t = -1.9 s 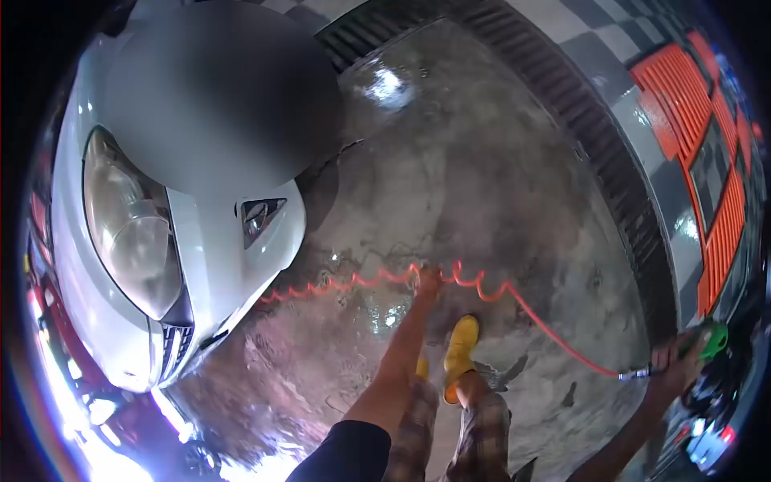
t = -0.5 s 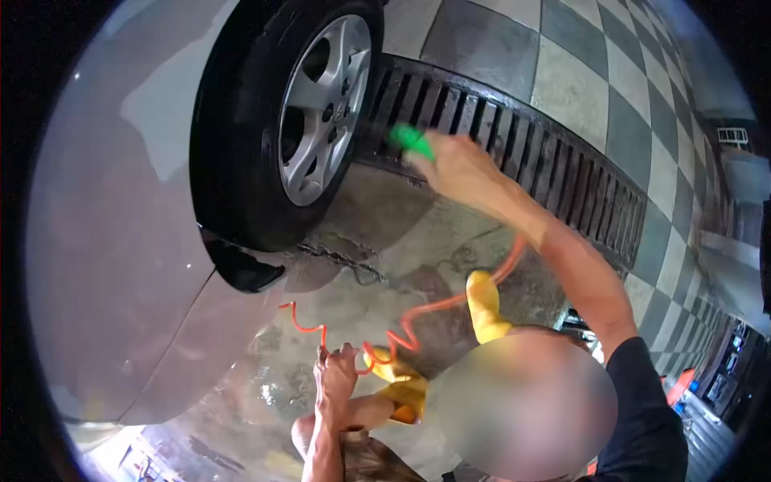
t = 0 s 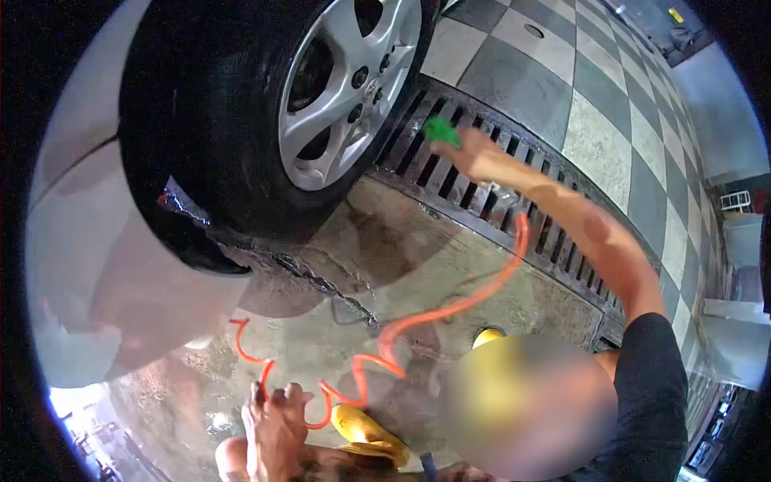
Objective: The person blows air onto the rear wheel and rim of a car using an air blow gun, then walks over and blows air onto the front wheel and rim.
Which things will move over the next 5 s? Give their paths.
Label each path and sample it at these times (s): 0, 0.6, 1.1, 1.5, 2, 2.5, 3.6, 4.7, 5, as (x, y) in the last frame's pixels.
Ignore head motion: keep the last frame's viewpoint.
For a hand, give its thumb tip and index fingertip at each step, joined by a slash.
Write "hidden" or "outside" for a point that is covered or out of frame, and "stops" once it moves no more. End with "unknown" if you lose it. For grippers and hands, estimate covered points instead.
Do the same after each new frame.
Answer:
green air blow gun: (442, 133) (429, 171) (462, 110) (463, 129) (424, 162) (403, 179) (368, 227) (430, 147) (460, 110)
orange coiled air hose: (385, 349) (404, 398) (388, 370) (414, 385) (417, 394) (395, 400) (398, 414) (388, 392) (358, 387)
left hand: (304, 399)/(292, 404) (300, 433)/(291, 438) (312, 435)/(302, 440) (313, 433)/(301, 442) (311, 440)/(306, 447) (311, 445)/(305, 448) (307, 441)/(296, 450) (309, 440)/(300, 452) (312, 443)/(302, 454)
right hand: (436, 152)/(449, 157) (438, 196)/(452, 195) (450, 120)/(465, 135) (452, 131)/(463, 147) (418, 177)/(444, 181) (401, 205)/(426, 205) (374, 260)/(396, 231) (431, 164)/(430, 141) (446, 133)/(452, 126)

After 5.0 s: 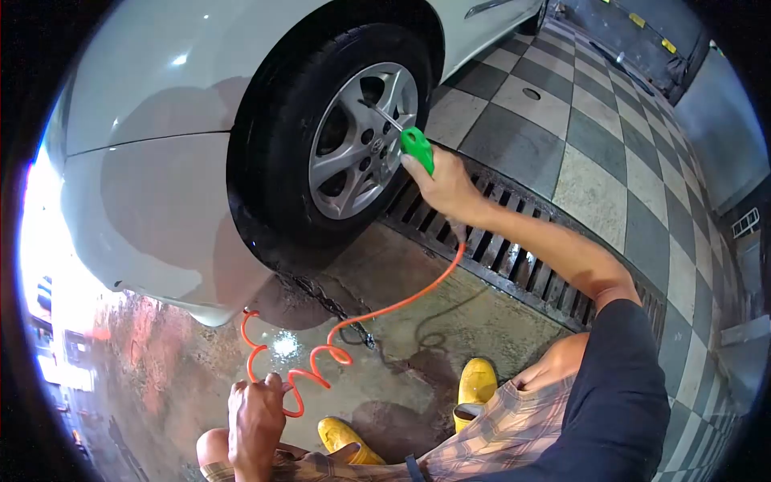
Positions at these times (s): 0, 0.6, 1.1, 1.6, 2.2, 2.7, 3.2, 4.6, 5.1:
green air blow gun: (417, 147) (417, 160) (453, 122) (451, 114) (444, 99) (433, 96) (428, 86) (422, 84) (360, 175)
orange coiled air hose: (337, 347) (377, 356) (382, 336) (370, 330) (396, 343) (393, 335) (390, 329) (379, 319) (369, 321)
left hand: (287, 386)/(276, 398) (290, 385)/(278, 396) (296, 385)/(284, 394) (298, 382)/(285, 392) (303, 384)/(289, 390) (302, 384)/(288, 389) (298, 383)/(286, 391) (303, 378)/(290, 387) (297, 374)/(288, 384)
right hand: (406, 160)/(416, 159) (424, 155)/(432, 154) (450, 135)/(462, 134) (443, 122)/(454, 122) (459, 111)/(462, 113) (451, 107)/(456, 105) (449, 96)/(457, 97) (420, 107)/(432, 97) (376, 169)/(385, 161)

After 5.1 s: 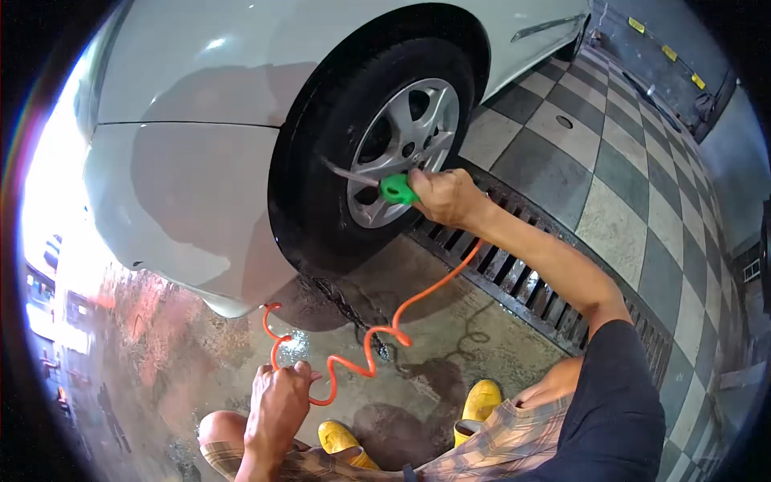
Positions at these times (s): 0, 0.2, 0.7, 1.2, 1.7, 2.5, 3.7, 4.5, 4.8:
green air blow gun: (399, 189) (455, 123) (450, 157) (449, 169) (432, 187) (449, 200) (460, 195) (485, 156) (471, 194)
orange coiled air hose: (390, 331) (380, 331) (381, 343) (364, 365) (366, 366) (398, 367) (404, 368) (404, 340) (412, 356)
right hand: (414, 185)/(424, 179) (439, 139)/(457, 139) (440, 168)/(453, 161) (431, 192)/(443, 208) (427, 199)/(438, 211) (458, 215)/(463, 211) (459, 192)/(468, 187) (473, 176)/(485, 169) (467, 204)/(488, 208)

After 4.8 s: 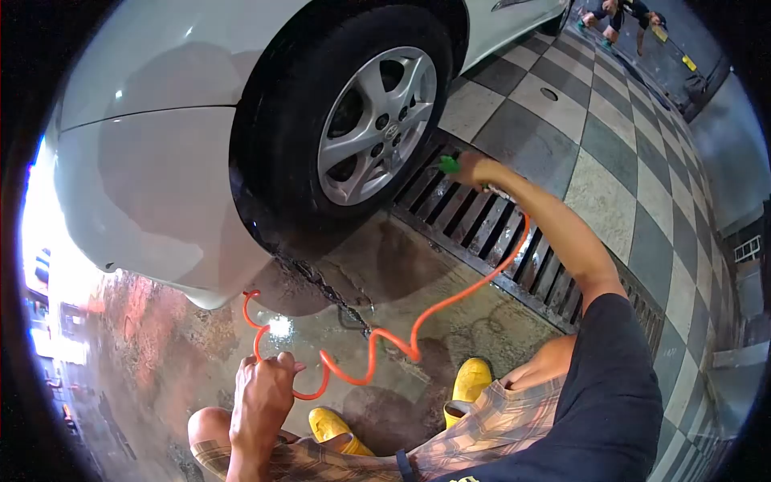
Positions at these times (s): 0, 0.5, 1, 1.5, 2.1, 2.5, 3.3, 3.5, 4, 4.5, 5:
green air blow gun: (451, 165) (439, 180) (417, 201) (389, 221) (366, 201) (382, 183) (459, 78) (446, 92) (466, 96) (466, 95) (465, 123)
orange coiled air hose: (393, 339) (387, 343) (381, 348) (374, 357) (334, 342) (328, 336) (383, 320) (397, 317) (407, 345) (399, 321) (404, 337)
right hand: (447, 176)/(469, 180) (435, 177)/(454, 188) (414, 205)/(436, 211) (389, 231)/(410, 226) (368, 233)/(382, 218) (375, 200)/(390, 194) (465, 95)/(478, 98) (462, 107)/(472, 108) (476, 104)/(483, 106) (471, 110)/(479, 107) (469, 124)/(474, 121)

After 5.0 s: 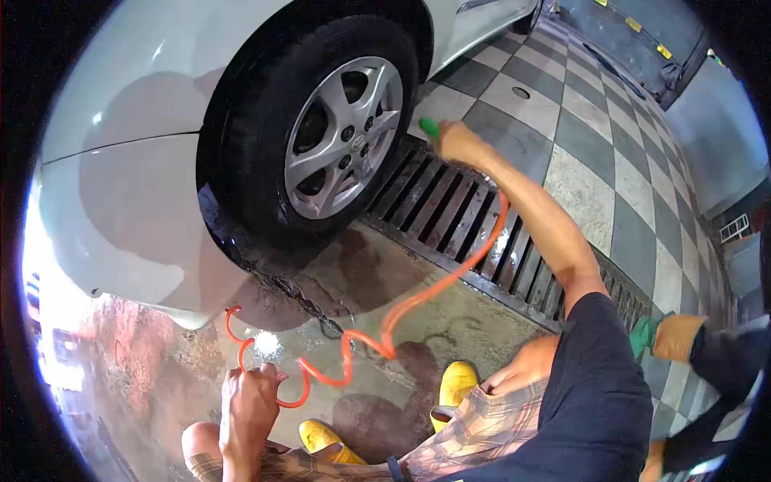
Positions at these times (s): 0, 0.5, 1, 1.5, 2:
green air blow gun: (430, 129) (425, 124) (418, 168) (426, 163) (383, 207)
orange coiled air hose: (378, 347) (353, 341) (380, 367) (384, 367) (350, 360)
right hand: (434, 130)/(439, 126) (422, 139)/(434, 139) (419, 173)/(429, 172) (424, 176)/(440, 179) (383, 223)/(399, 220)

